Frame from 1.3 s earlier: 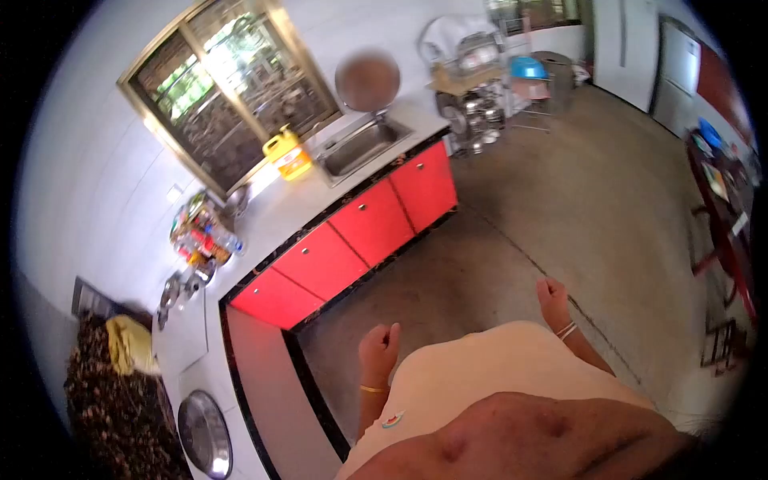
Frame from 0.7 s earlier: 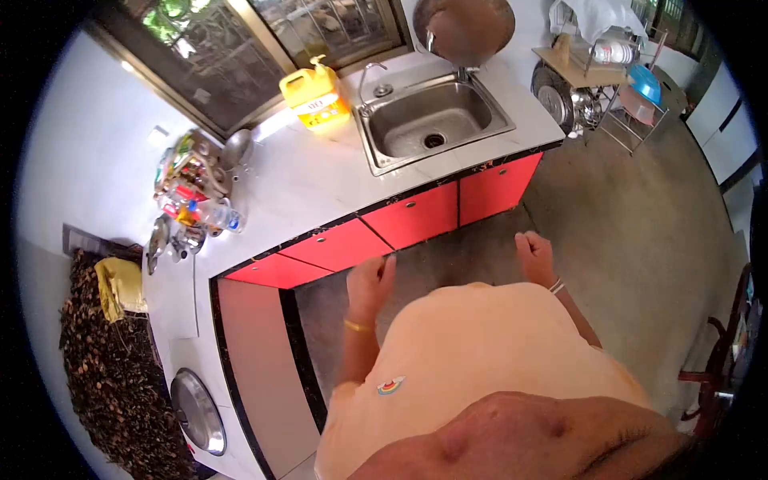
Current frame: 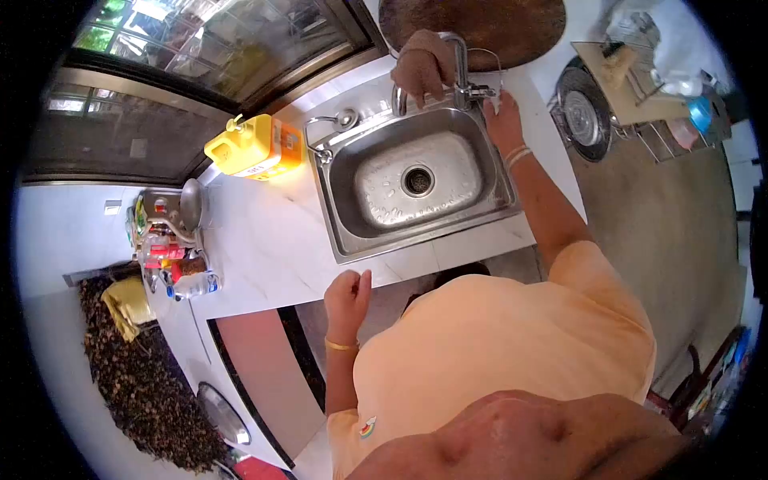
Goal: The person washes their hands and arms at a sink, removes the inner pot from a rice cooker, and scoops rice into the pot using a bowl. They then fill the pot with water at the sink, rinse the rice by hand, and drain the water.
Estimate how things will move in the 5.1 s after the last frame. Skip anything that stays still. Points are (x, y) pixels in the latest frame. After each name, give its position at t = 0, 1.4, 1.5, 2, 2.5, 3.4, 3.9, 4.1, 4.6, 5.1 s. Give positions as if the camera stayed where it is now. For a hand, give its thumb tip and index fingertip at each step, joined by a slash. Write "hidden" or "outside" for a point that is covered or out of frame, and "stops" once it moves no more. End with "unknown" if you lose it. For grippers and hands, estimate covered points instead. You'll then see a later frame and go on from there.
left hand: (366, 274)/(356, 289) (380, 132)/(396, 130) (387, 132)/(398, 132) (414, 135)/(406, 129) (407, 135)/(397, 132) (407, 151)/(396, 153) (407, 148)/(399, 155) (407, 149)/(402, 157) (408, 128)/(400, 129) (417, 141)/(412, 132)
right hand: (491, 103)/(494, 102) (385, 141)/(386, 140) (389, 146)/(390, 139) (400, 128)/(391, 131) (403, 128)/(389, 136) (360, 162)/(360, 173) (390, 144)/(377, 136) (392, 152)/(379, 146) (392, 166)/(390, 165) (367, 155)/(371, 162)

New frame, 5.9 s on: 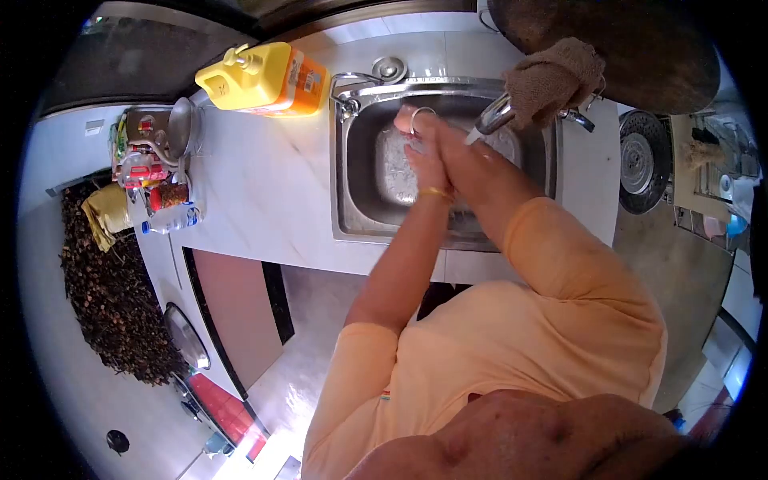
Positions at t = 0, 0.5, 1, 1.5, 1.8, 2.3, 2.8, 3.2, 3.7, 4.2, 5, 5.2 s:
chrome faucet handle: (581, 120) (581, 120) (581, 120) (581, 120) (581, 120) (581, 120) (566, 153) (543, 228) hidden hidden hidden hidden
left hand: (439, 131)/(433, 124) (491, 194)/(509, 195) (508, 169)/(512, 163) (477, 116)/(470, 111) (492, 125)/(487, 117) (480, 157)/(480, 149) (496, 191)/(498, 170) (341, 332)/(332, 318) (339, 474)/(338, 472) outside outside outside
right hand: (400, 124)/(402, 133) (423, 137)/(421, 134) (434, 166)/(433, 162) (462, 128)/(455, 122) (469, 196)/(455, 177) (516, 147)/(515, 138) (554, 162)/(572, 142) (410, 264)/(413, 246) (275, 411)/(275, 406) (281, 452)/(280, 453) (275, 450)/(276, 447) outside

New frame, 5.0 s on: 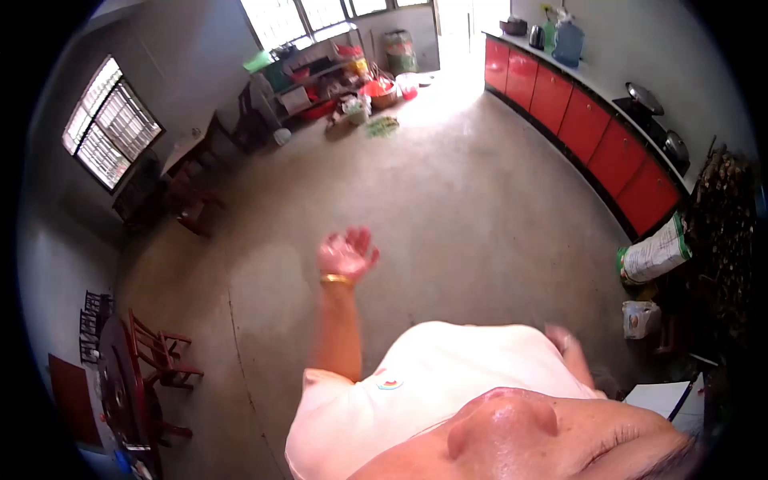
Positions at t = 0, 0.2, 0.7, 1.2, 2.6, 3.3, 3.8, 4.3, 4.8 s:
small gray cloth: hidden hidden hidden hidden (507, 10) (519, 27) (518, 35) stops
black hinged rice cooker lid: (514, 23) (514, 23) (514, 23) (514, 23) (514, 23) (514, 23) (512, 18) (519, 8) (519, 8)
left hand: (333, 235)/(352, 231) (317, 109)/(337, 103) (364, 60)/(371, 64) (406, 34)/(408, 39) (479, 20)/(479, 20) (499, 13)/(501, 11) (501, 12)/(504, 10) (503, 8)/(504, 5) (503, 16)/(504, 14)
right hand: (546, 330)/(544, 332) (514, 145)/(503, 141) (500, 84)/(495, 90) (472, 57)/(471, 60) (504, 19)/(504, 18) (515, 25)/(517, 24) (514, 28)/(517, 27) (510, 15)/(510, 16) (511, 19)/(512, 21)

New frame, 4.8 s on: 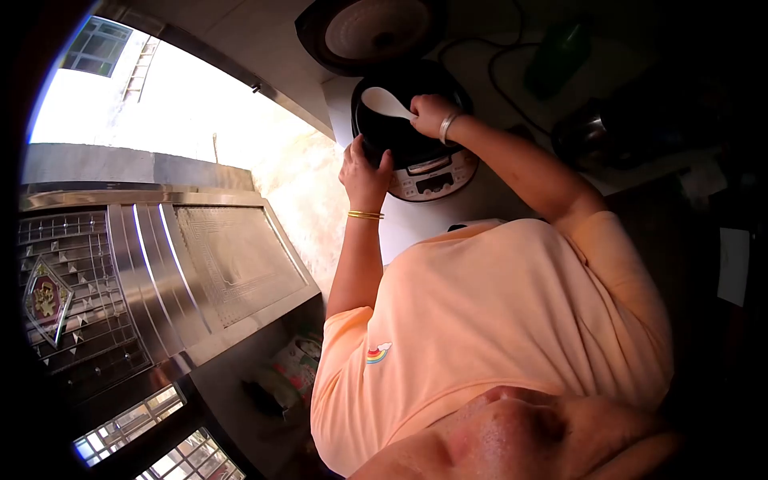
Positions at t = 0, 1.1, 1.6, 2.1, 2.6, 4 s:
black rice cooker inner pot: (408, 118) (418, 104) (534, 155) (625, 189) (718, 301) hidden
left hand: (387, 153)/(361, 136) (364, 125)/(349, 124) (460, 186)/(461, 167) (600, 212)/(596, 208) (710, 299)/(708, 300) unknown
right hand: (418, 121)/(419, 116) (460, 114)/(472, 116) (608, 196)/(616, 204) (687, 303)/(680, 302) (632, 408)/(631, 407) (686, 445)/(685, 445)

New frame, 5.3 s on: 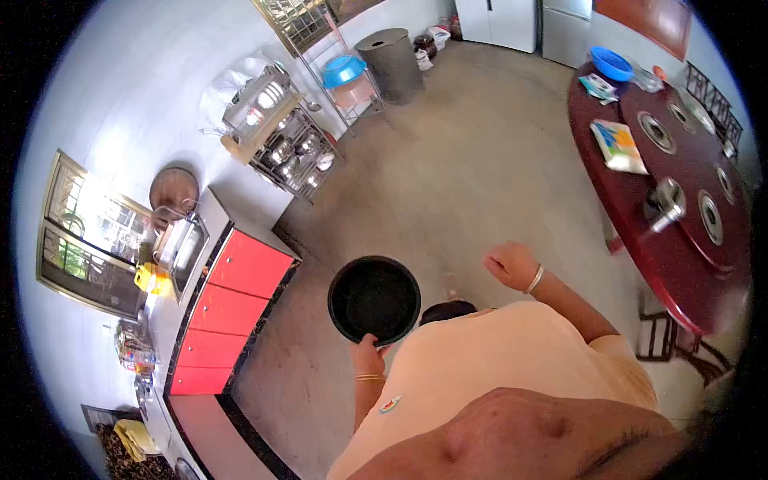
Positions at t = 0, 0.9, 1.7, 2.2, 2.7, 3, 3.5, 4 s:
black rice cooker inner pot: (373, 300) (384, 51) (360, 37) (363, 35) (372, 28) (380, 38) stops
round gray barrel lid with hole: (382, 40) (382, 40) (382, 40) (379, 35) (400, 22) (413, 36) (409, 48) (408, 41)
left hand: (373, 334)/(374, 326) (381, 57)/(385, 60) (364, 36)/(364, 38) (370, 29)/(371, 33) (377, 24)/(378, 28) (385, 30)/(387, 36) (388, 25)/(389, 32) (391, 28)/(393, 35)
right hand: (490, 261)/(498, 263) (433, 38)/(437, 41) (385, 36)/(383, 37) (373, 38)/(374, 40) (397, 20)/(400, 24) (412, 33)/(413, 37) (409, 48)/(411, 52) (413, 36)/(415, 40)

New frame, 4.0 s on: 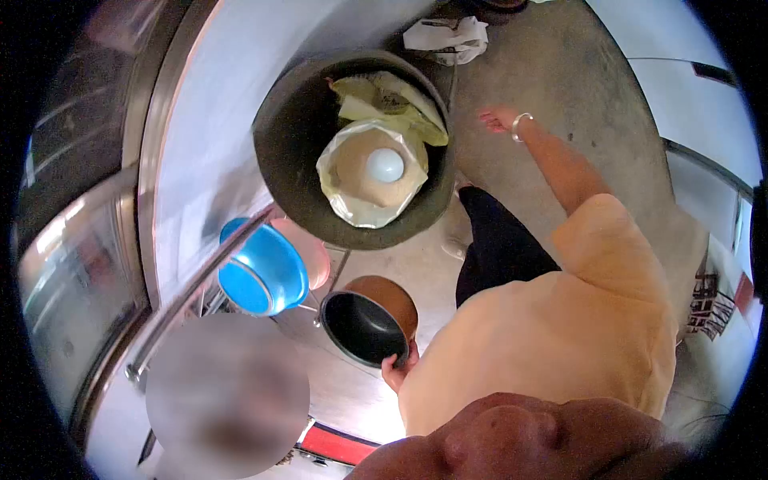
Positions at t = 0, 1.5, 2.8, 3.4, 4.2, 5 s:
black rice cooker inner pot: (368, 322) (377, 339) (373, 328) (334, 320) (326, 290) (343, 320)
white patterned bowl: (385, 166) (381, 172) (379, 192) (349, 182) (289, 346) (350, 190)
left hand: (393, 358)/(393, 342) (399, 363)/(402, 355) (394, 356)/(395, 343) (358, 351)/(355, 336) (345, 323)/(340, 310) (365, 351)/(358, 339)
right hand: (484, 106)/(479, 116) (386, 162)/(386, 150) (378, 179)/(367, 176) (363, 172)/(352, 162) (329, 331)/(285, 321) (354, 192)/(352, 162)

